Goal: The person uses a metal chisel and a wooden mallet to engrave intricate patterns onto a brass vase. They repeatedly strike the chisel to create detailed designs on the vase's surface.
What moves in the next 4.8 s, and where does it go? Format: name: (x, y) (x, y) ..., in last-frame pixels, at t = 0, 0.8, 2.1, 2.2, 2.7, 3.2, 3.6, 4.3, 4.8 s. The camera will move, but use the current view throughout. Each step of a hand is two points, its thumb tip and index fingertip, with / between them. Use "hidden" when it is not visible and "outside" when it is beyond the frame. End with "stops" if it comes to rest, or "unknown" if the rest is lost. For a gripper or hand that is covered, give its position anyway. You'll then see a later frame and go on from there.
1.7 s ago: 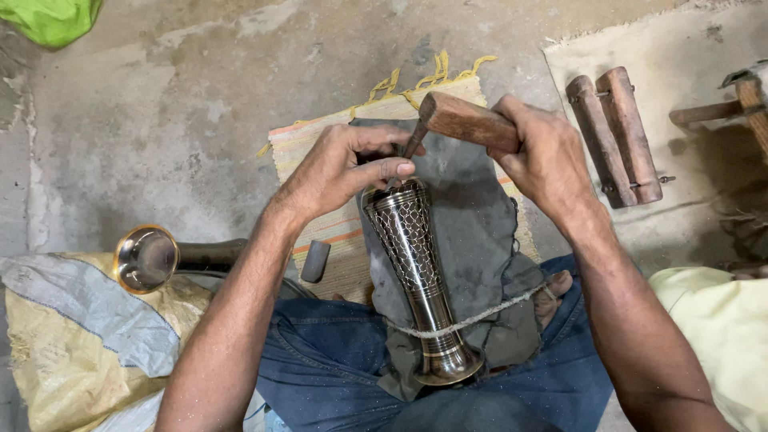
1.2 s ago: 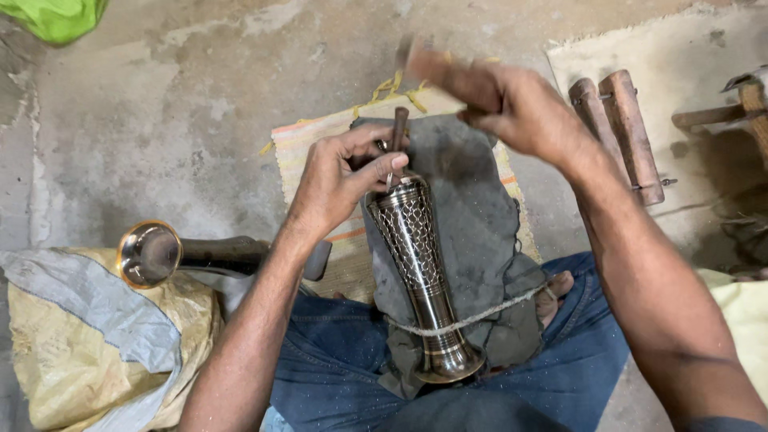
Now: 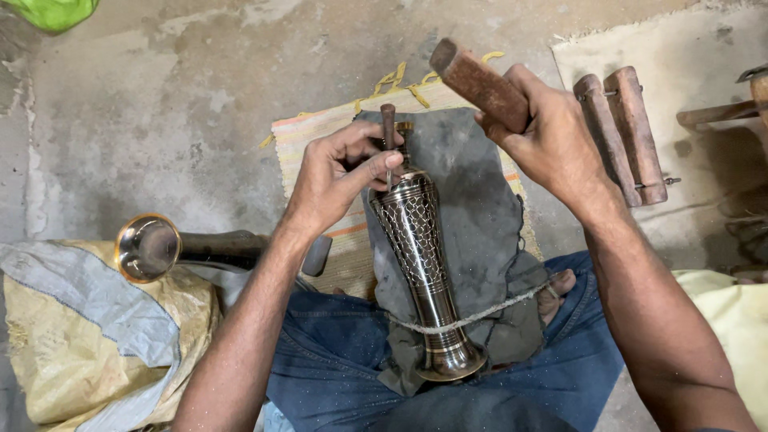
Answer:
wooden mallet stick: (498, 98) (491, 121) (443, 81) (433, 59) (455, 105) (374, 126) (406, 95) (498, 109) (514, 104)
metal chisel: (389, 144) (382, 141) (368, 148) (369, 145) (389, 162) (286, 136) (348, 120) (425, 119) (432, 123)
engraved brass vase: (420, 254) (420, 254) (420, 254) (420, 254) (420, 254) (415, 241) stops
left hand: (395, 160)/(398, 139) (387, 159)/(393, 134) (375, 157)/(376, 138) (376, 160)/(379, 139) (384, 177)/(389, 164) (296, 138)/(292, 122) (365, 131)/(364, 113) (431, 135)/(433, 116) (437, 142)/(436, 117)
right hand: (480, 122)/(506, 107) (490, 132)/(502, 115) (450, 100)/(438, 67) (434, 93)/(439, 57) (463, 105)/(457, 79) (367, 144)/(371, 105) (385, 127)/(398, 87) (482, 137)/(496, 104) (498, 132)/(511, 101)

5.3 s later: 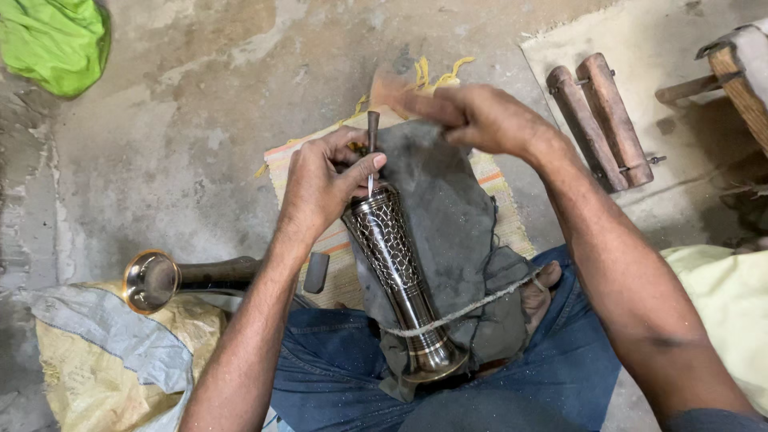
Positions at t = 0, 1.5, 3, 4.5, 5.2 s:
wooden mallet stick: (444, 110) (466, 115) (475, 109) (424, 90) (428, 109)
metal chisel: (372, 149) (377, 150) (380, 161) (348, 155) (355, 164)
left hand: (381, 161)/(377, 146) (382, 168)/(388, 145) (382, 183)/(384, 154) (354, 167)/(360, 146) (355, 184)/(360, 156)
right hand: (441, 140)/(436, 112) (449, 137)/(463, 112) (455, 143)/(467, 127) (428, 121)/(433, 101) (428, 127)/(434, 102)

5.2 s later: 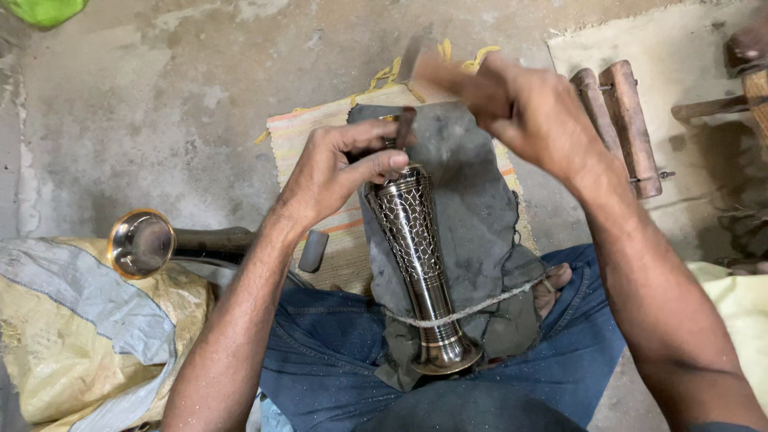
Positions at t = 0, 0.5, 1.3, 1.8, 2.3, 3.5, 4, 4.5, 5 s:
wooden mallet stick: (480, 91) (497, 117) (488, 97) (438, 46) (434, 87) (497, 107) (546, 86) (511, 124) (518, 70)
metal chisel: (401, 139) (385, 137) (402, 144) (379, 136) (386, 145) (419, 116) (432, 124) (437, 131) (416, 116)
left hand: (401, 160)/(405, 132) (391, 157)/(400, 136) (401, 164)/(410, 138) (385, 154)/(389, 132) (386, 171)/(393, 148) (426, 132)/(426, 117) (438, 145)/(443, 123) (432, 153)/(441, 128) (422, 132)/(422, 113)
right hand: (477, 110)/(488, 85) (501, 120)/(515, 98) (492, 110)/(509, 85) (464, 100)/(461, 70) (454, 106)/(457, 71) (471, 149)/(484, 108) (496, 121)/(513, 90) (503, 150)/(515, 122) (480, 115)/(487, 66)

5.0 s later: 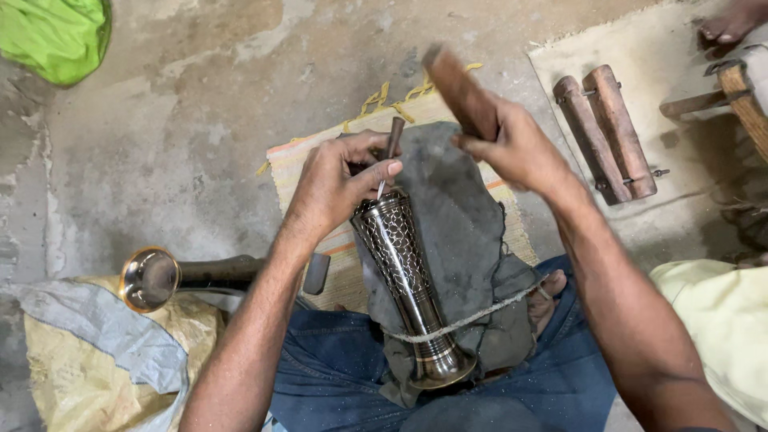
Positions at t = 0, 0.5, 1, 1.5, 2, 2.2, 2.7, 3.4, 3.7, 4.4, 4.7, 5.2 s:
wooden mallet stick: (474, 108) (455, 130) (472, 122) (465, 152) (581, 343) (580, 404) (581, 403) (581, 403) (581, 403) (585, 365) (600, 278) (509, 246)
metal chisel: (390, 152) (385, 150) (392, 155) (400, 171) (353, 338) (382, 354) (432, 409) (374, 400) (340, 301) (396, 245) (409, 247) (424, 252)
engraved brass vase: (402, 264) (402, 264) (402, 264) (402, 264) (402, 264) (402, 264) (402, 264) (402, 264) (386, 279) (408, 271) stops
thin grey rope: (463, 322) (463, 322) (463, 322) (463, 322) (463, 322) (457, 320) (461, 403) (488, 347) stops
left hand: (396, 167)/(396, 149) (392, 167)/(389, 143) (397, 175)/(400, 151) (400, 192)/(407, 167) (366, 335)/(366, 316) (410, 349)/(393, 327) (450, 411)/(436, 405) (405, 374)/(391, 375) (359, 310)/(353, 295) (408, 264)/(403, 232) (414, 265)/(414, 235) (420, 275)/(424, 243)
right hand: (453, 145)/(454, 99) (462, 158)/(457, 131) (456, 153)/(467, 123) (477, 171)/(484, 139) (560, 343)/(594, 328) (537, 333)/(561, 293) (477, 381)/(471, 346) (494, 365)/(502, 340) (468, 383)/(457, 359) (569, 370)/(602, 345) (566, 301)/(617, 249) (517, 255)/(516, 216)

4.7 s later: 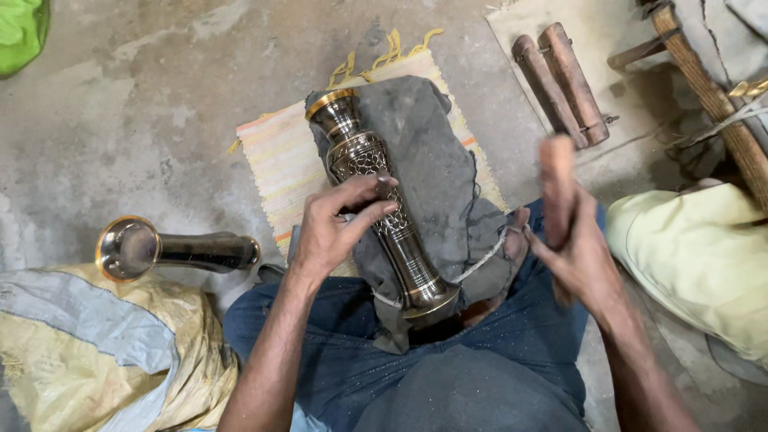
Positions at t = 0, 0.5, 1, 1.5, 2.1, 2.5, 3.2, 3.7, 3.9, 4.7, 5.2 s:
wooden mallet stick: (558, 210) (472, 172) (505, 181) (485, 148) (414, 121) (378, 132) (482, 178) (516, 213) (506, 201) (498, 179) (443, 136)
metal chisel: (383, 190) (397, 193) (416, 206) (381, 192) (356, 211) (356, 215) (399, 208) (427, 223) (408, 192) (411, 198) (371, 205)
left hand: (389, 206)/(387, 179) (395, 213)/(397, 185) (406, 223)/(412, 195) (386, 208)/(385, 183) (371, 207)/(360, 188) (368, 211)/(351, 206) (402, 219)/(400, 192) (410, 233)/(421, 207) (409, 218)/(408, 190) (406, 219)/(408, 192) (382, 208)/(371, 190)
right hand: (531, 239)/(572, 188) (483, 192)/(478, 153) (508, 192)/(514, 174) (494, 157)/(504, 145) (427, 117)/(408, 95) (395, 124)/(371, 109) (496, 176)/(499, 158) (513, 217)/(519, 198) (518, 206)/(523, 185) (513, 199)/(511, 175) (459, 128)/(442, 113)

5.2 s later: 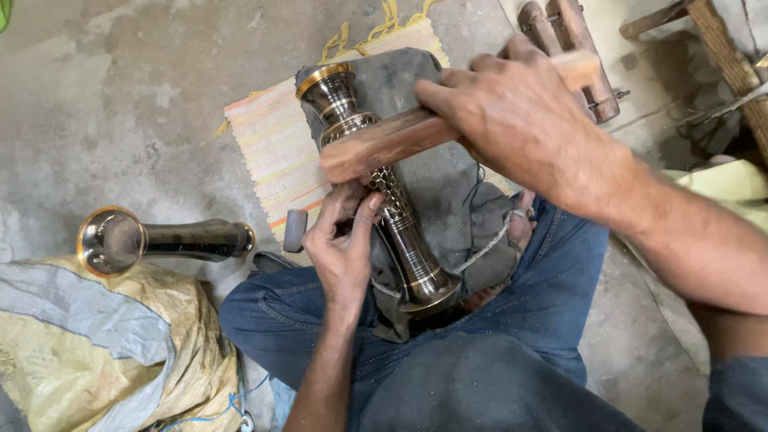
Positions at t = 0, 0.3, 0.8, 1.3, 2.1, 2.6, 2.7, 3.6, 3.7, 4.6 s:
wooden mallet stick: (444, 122) (381, 121) (439, 138) (500, 176) (550, 218) (542, 290) (542, 287) (547, 267) (543, 263) (531, 271)
metal chisel: (364, 196) (345, 201) (366, 209) (409, 192) (325, 253) (241, 323) (219, 341) outside outside (29, 280)
engraved brass vase: (384, 196) (384, 196) (384, 196) (384, 196) (384, 196) (365, 206) (364, 205) outside outside (53, 273)
left hand: (376, 200)/(362, 180) (366, 203)/(352, 194) (387, 208)/(373, 191) (408, 212)/(404, 180) (340, 250)/(338, 241) (388, 277)/(418, 250) (389, 277)/(417, 251) outside outside (50, 244)/(0, 271)
right hand: (459, 110)/(441, 94) (409, 111)/(379, 92) (457, 142)/(450, 110) (517, 182)/(524, 162) (532, 239)/(554, 225) (527, 256)/(562, 274) (528, 253)/(557, 271) (563, 263)/(522, 245) (560, 261)/(515, 243) (536, 264)/(482, 247)

